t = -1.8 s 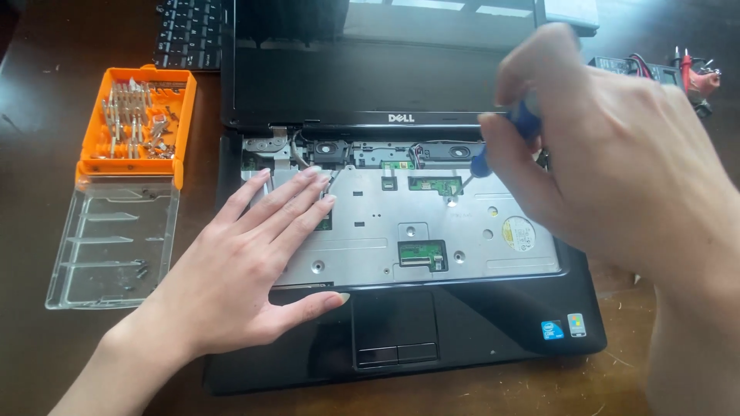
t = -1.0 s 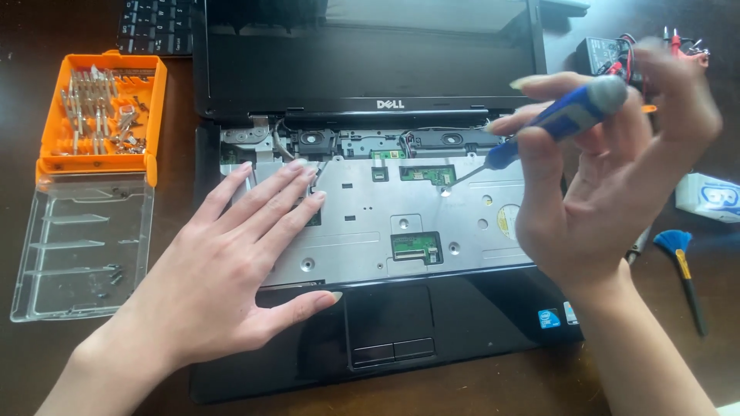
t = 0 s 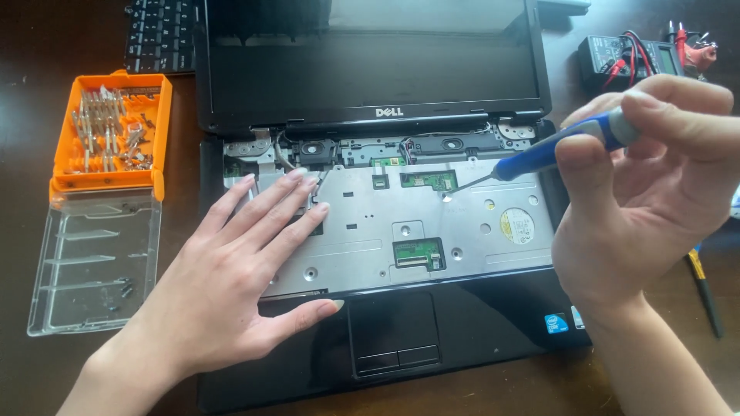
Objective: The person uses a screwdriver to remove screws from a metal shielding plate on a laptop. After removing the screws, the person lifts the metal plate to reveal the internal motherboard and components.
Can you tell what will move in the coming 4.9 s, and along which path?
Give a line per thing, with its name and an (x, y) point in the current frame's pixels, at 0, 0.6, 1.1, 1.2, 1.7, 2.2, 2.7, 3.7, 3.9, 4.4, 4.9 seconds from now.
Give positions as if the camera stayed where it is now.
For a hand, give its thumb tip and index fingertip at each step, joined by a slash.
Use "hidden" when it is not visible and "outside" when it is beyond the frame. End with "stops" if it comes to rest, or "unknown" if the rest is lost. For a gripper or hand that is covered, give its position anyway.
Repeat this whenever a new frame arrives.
blue and gray screwdriver: (541, 155) (555, 140) (553, 168) (555, 164) (559, 164) (557, 165) (559, 168) (566, 164) (566, 168) (560, 172) (554, 162)
right hand: (572, 160)/(637, 114) (596, 128)/(659, 89) (600, 175)/(657, 132) (602, 158)/(665, 130) (626, 160)/(653, 129) (637, 162)/(652, 122) (618, 163)/(652, 130) (617, 159)/(661, 126) (627, 177)/(661, 143) (609, 177)/(642, 119) (613, 170)/(648, 116)

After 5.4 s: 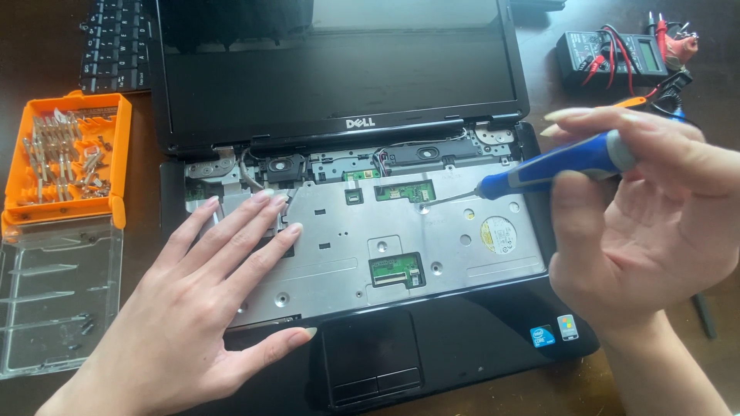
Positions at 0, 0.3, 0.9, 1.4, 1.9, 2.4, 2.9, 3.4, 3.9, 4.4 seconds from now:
blue and gray screwdriver: (528, 176) (536, 169) (541, 162) (527, 163) (498, 129) (493, 141) (505, 131) (495, 123) (464, 147) (484, 151)
right hand: (572, 171)/(625, 137) (556, 154)/(640, 125) (594, 143)/(633, 110) (561, 166)/(608, 119) (488, 122)/(581, 67) (501, 122)/(565, 65) (511, 125)/(581, 58) (505, 119)/(563, 61) (487, 137)/(527, 88) (513, 138)/(536, 100)

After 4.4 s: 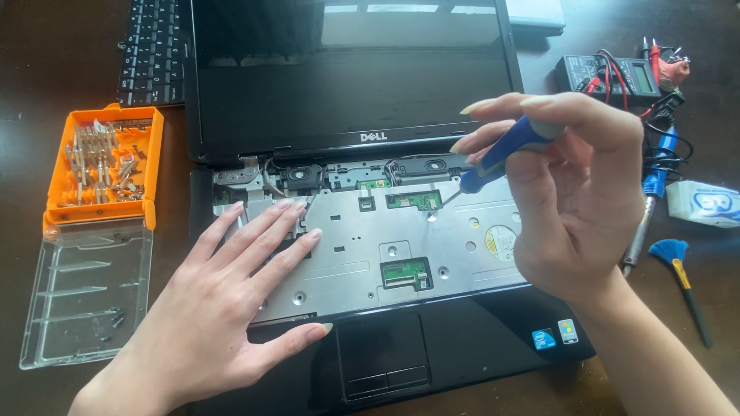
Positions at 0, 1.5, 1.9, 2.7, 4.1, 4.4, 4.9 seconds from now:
blue and gray screwdriver: (490, 162) (506, 164) (506, 173) (509, 174) (514, 165) (510, 176) (510, 174)
right hand: (515, 151)/(535, 119) (542, 153)/(557, 111) (523, 169)/(575, 138) (555, 164)/(598, 116) (555, 155)/(583, 119) (547, 186)/(573, 142) (547, 171)/(581, 144)

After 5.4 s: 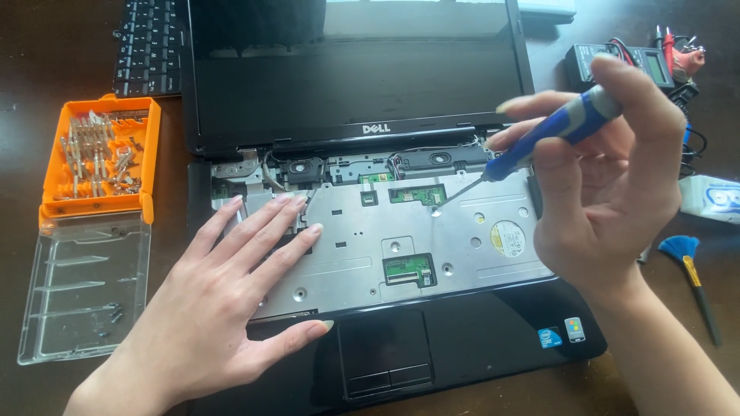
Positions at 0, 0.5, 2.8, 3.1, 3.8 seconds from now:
blue and gray screwdriver: (525, 147) (524, 152) hidden hidden (580, 270)
left hand: (326, 330)/(321, 224) (326, 330)/(323, 224) (280, 304)/(264, 246) (285, 327)/(197, 251) (236, 339)/(170, 258)

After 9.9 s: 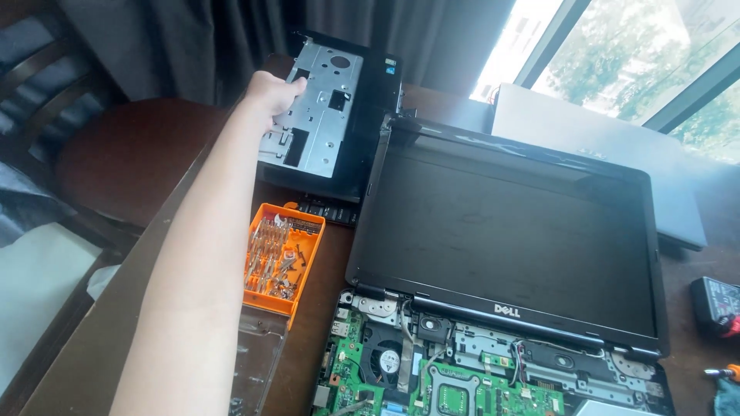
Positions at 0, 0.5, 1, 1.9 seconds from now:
black palm rest cover with silver metal shielding plate: (330, 118) (335, 145) stops
left hand: (303, 77)/(296, 88) (309, 79)/(280, 86) outside/(446, 402) outside

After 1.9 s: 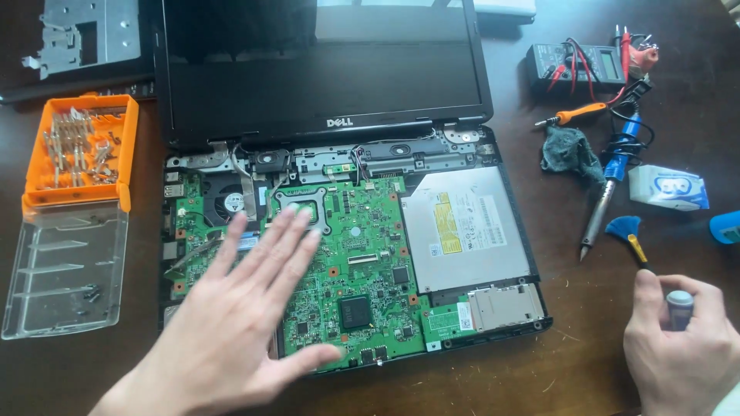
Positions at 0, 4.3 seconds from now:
blue and gray screwdriver: (679, 312) (555, 344)
right hand: (645, 268)/(663, 281) (524, 327)/(497, 295)

